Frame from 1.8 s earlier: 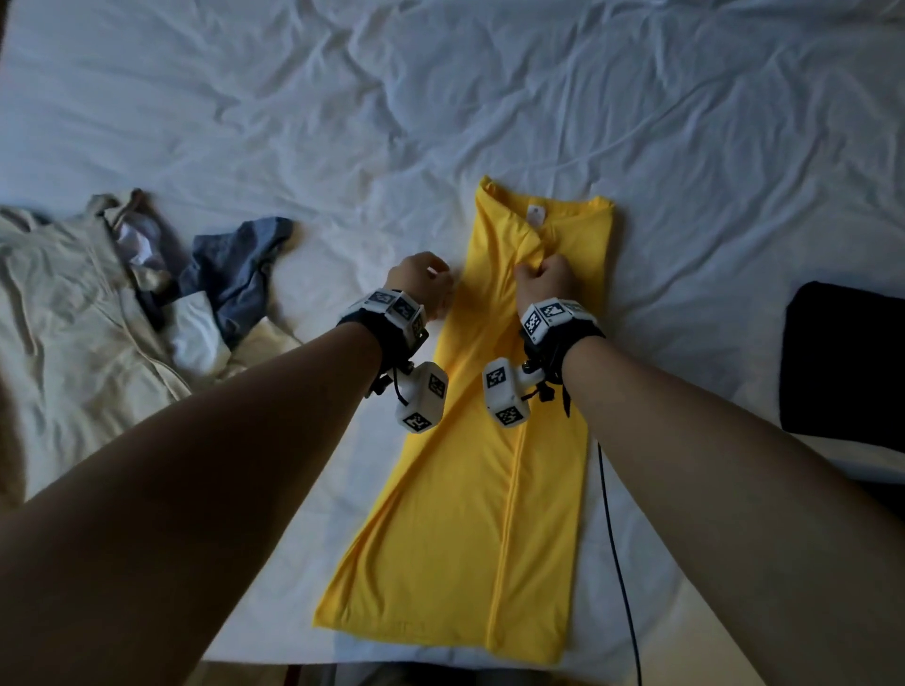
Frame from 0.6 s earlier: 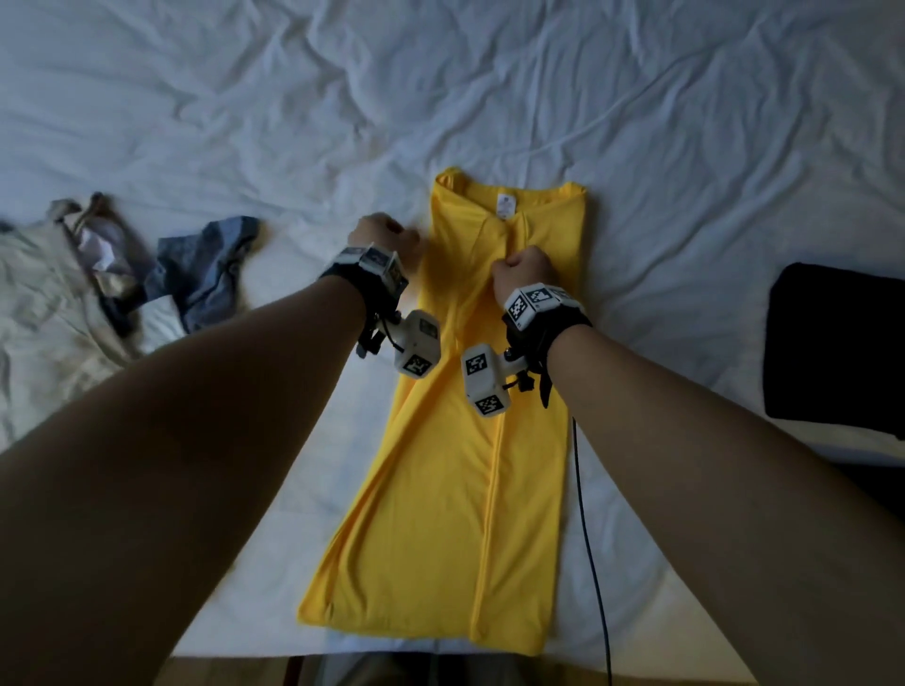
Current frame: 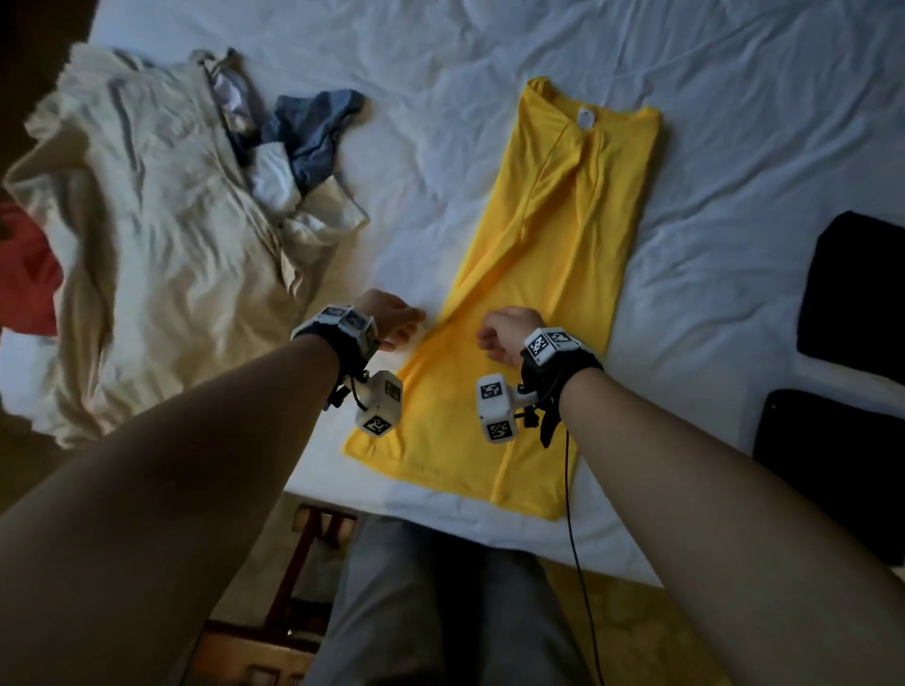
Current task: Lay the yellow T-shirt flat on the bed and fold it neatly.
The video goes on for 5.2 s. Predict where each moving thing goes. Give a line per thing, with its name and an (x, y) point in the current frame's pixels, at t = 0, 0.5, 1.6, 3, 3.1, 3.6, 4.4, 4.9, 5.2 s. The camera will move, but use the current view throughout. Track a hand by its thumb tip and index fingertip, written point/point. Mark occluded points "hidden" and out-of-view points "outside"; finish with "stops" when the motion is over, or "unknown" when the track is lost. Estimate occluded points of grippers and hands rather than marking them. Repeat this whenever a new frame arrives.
yellow T-shirt: (526, 290) (528, 316) (544, 318) (545, 301) (546, 294) (544, 286) (543, 293) stops
left hand: (423, 312)/(415, 328) (358, 426)/(358, 422) (419, 450)/(428, 440) (566, 136)/(572, 107) (576, 137)/(583, 109) (580, 103)/(575, 97) (512, 100)/(510, 100) (534, 215)/(500, 234) (496, 322)/(482, 323)
right hand: (485, 320)/(478, 327) (447, 414)/(441, 413) (482, 488)/(491, 475) (619, 169)/(607, 156) (614, 143)/(602, 128) (613, 119)/(607, 118) (649, 153)/(647, 155) (600, 245)/(601, 268) (565, 347)/(574, 363)

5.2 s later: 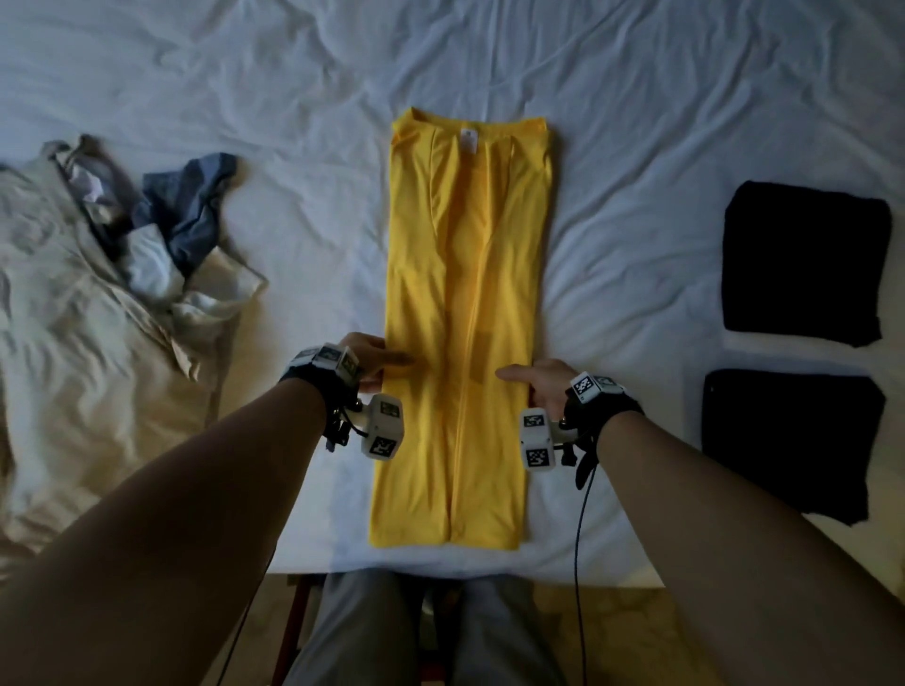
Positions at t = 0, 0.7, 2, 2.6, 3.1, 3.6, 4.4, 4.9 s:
yellow T-shirt: (461, 325) (459, 343) (465, 343) (466, 277) (466, 267) (465, 266) (460, 367) (464, 417)
left hand: (415, 361)/(403, 364) (408, 537)/(396, 521) (391, 402)/(398, 393) (437, 324)/(428, 302) (427, 282)/(434, 239) (404, 358)/(391, 358) (385, 494)/(374, 478) (383, 504)/(395, 494)
right hand: (487, 375)/(508, 382) (494, 534)/(498, 522) (530, 421)/(522, 403) (503, 329)/(506, 304) (507, 289)/(492, 269) (504, 359)/(512, 371) (521, 494)/(511, 485) (528, 514)/(515, 507)

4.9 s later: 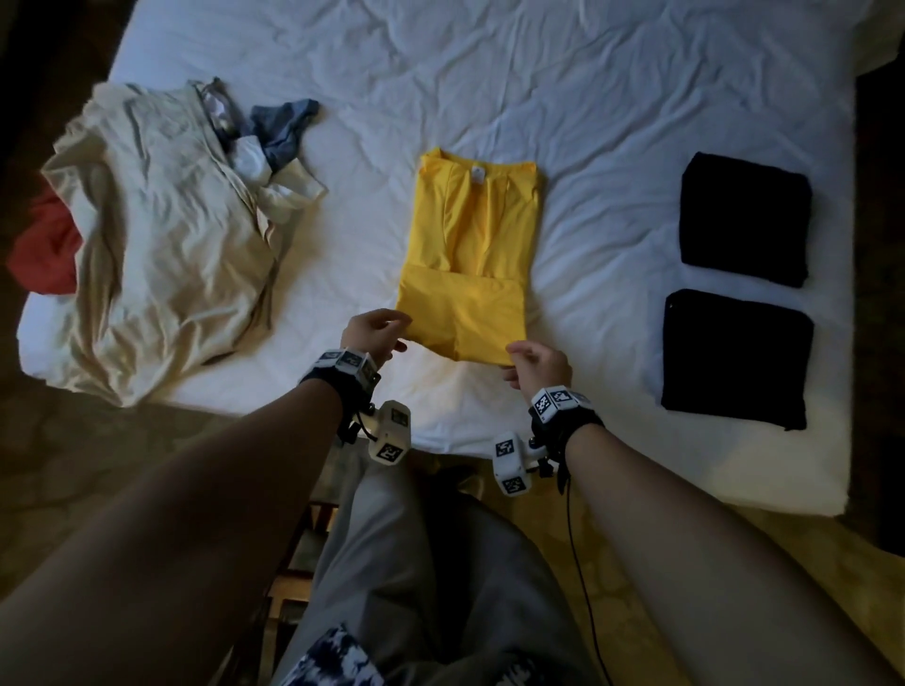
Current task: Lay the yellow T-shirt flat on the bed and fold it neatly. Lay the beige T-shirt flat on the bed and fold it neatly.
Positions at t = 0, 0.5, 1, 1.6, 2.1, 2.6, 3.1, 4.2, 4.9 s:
yellow T-shirt: (470, 262) (475, 214) (477, 212) (486, 206) (634, 161) (822, 126) (781, 176) (740, 209) (740, 209)
left hand: (401, 327)/(411, 322) (419, 185)/(419, 181) (439, 140)/(432, 144) (447, 146)/(438, 142) (595, 106)/(587, 98) (790, 74)/(819, 61) (761, 162)/(762, 172) (758, 168)/(763, 172) (434, 83)/(438, 93)
right hand: (513, 353)/(503, 345) (549, 221)/(545, 215) (535, 167)/(538, 168) (539, 176)/(545, 170) (724, 162)/(720, 148) outside (850, 194)/(838, 205) (801, 244)/(812, 235) (567, 123)/(557, 130)

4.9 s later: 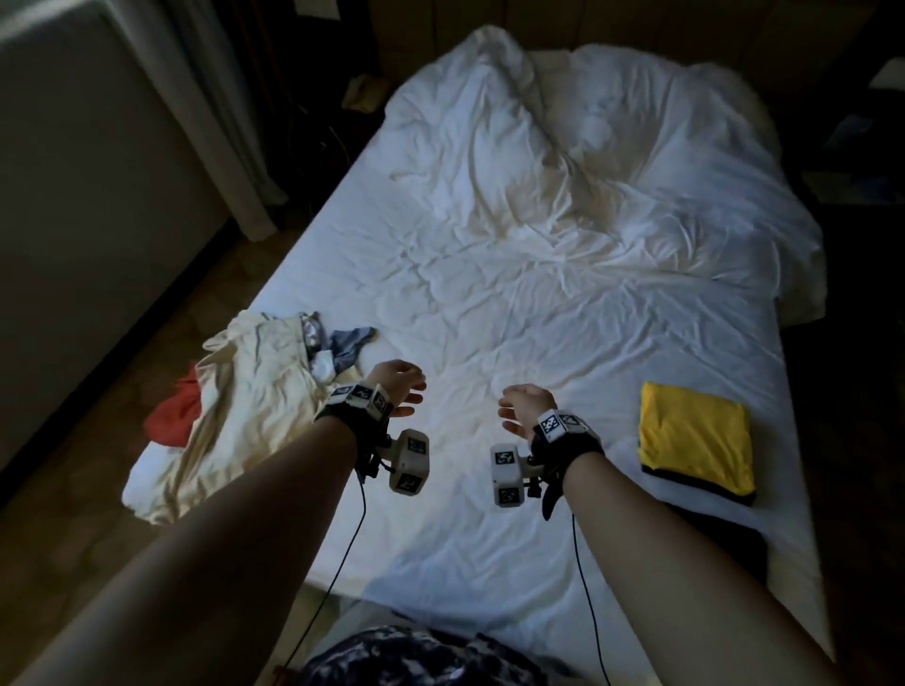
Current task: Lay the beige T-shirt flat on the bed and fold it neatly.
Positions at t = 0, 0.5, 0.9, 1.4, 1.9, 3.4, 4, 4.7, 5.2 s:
beige printed T-shirt: (247, 403) (247, 403) (247, 403) (263, 398) (248, 394) (326, 228) (421, 339) (612, 109) (479, 195)
left hand: (422, 373)/(425, 376) (220, 388)/(225, 393) (211, 402)/(213, 407) (196, 422)/(197, 424) (181, 412)/(178, 415) (211, 142)/(217, 155) outside outside outside
right hand: (505, 390)/(500, 392) (306, 386)/(302, 388) (294, 390)/(282, 391) (301, 392)/(312, 389) (280, 389)/(288, 395) (306, 123)/(313, 76) outside outside outside

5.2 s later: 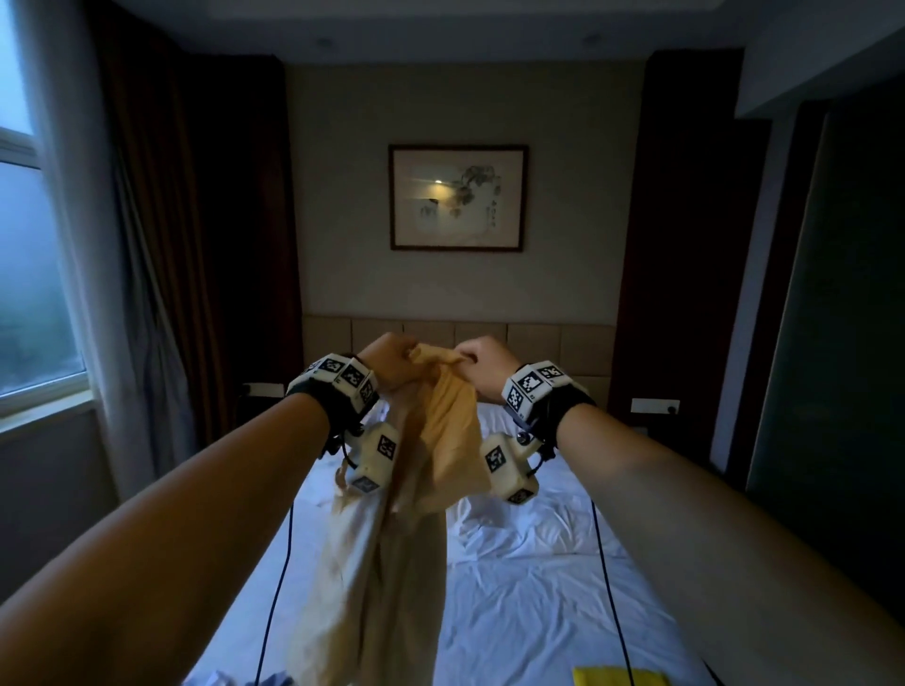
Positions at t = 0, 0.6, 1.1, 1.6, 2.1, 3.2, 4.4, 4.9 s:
beige printed T-shirt: (403, 502) (445, 496) (429, 519) (415, 535) (377, 559) outside outside outside
left hand: (437, 373)/(421, 374) (360, 445)/(346, 430) (362, 387)/(355, 382) (338, 362)/(343, 363) (291, 401)/(295, 397) (345, 559)/(339, 570) outside unknown
right hand: (448, 362)/(445, 376) (501, 344)/(479, 342) (472, 376)/(502, 371) (500, 363)/(511, 368) (454, 417)/(469, 424) (446, 561)/(458, 578) outside outside

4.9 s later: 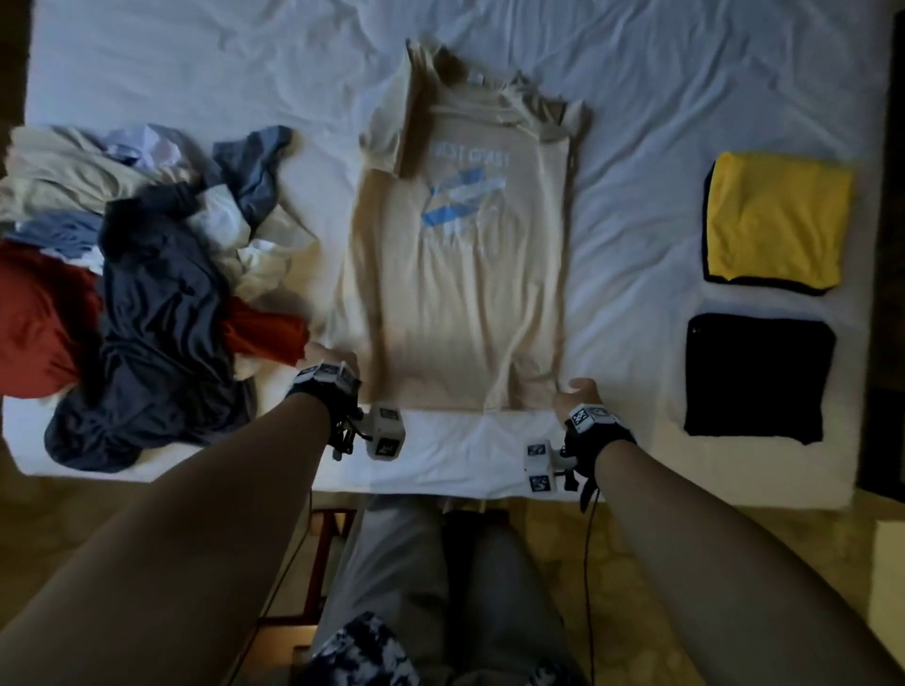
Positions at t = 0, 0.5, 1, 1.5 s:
beige printed T-shirt: (460, 248) (461, 248) (467, 251) (511, 203)
right hand: (548, 391)/(564, 387) (560, 404)/(559, 397) (596, 374)/(602, 360) (897, 247)/(868, 227)

